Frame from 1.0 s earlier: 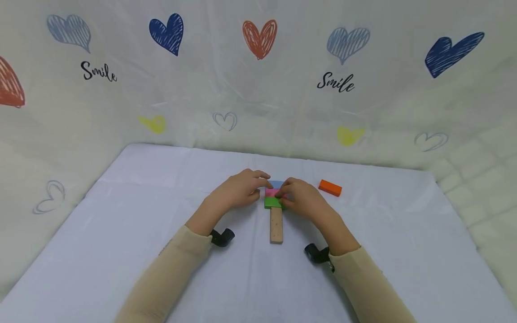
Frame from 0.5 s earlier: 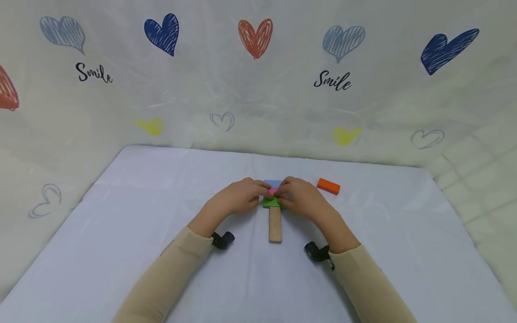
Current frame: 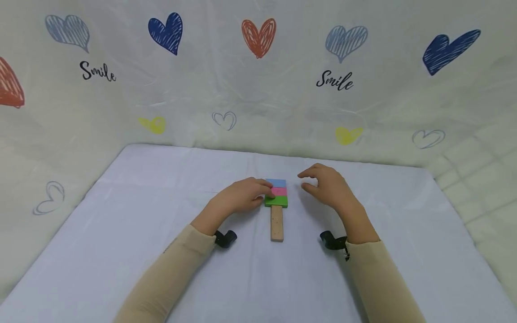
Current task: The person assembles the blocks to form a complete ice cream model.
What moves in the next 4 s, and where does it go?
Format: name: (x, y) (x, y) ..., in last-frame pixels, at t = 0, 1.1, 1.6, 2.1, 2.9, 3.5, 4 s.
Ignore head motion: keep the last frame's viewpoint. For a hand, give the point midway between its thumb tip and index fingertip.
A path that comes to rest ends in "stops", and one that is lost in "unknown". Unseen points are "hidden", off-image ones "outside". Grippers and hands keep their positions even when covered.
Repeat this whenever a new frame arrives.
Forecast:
orange rectangular block: hidden (328, 185) (322, 183) (317, 182) (307, 182) (301, 180) (297, 179)
right hand: (308, 182) (339, 185) (332, 184) (327, 183) (318, 181) (312, 179) (307, 178)

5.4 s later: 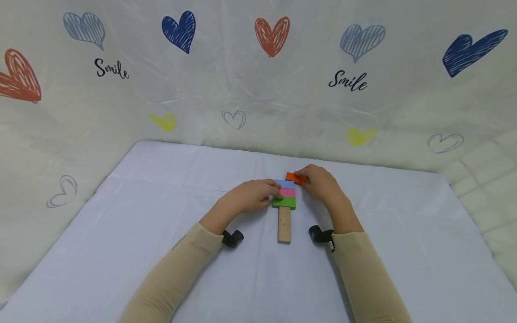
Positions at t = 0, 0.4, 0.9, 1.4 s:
orange rectangular block: (296, 179) (292, 178) (288, 177) (284, 177)

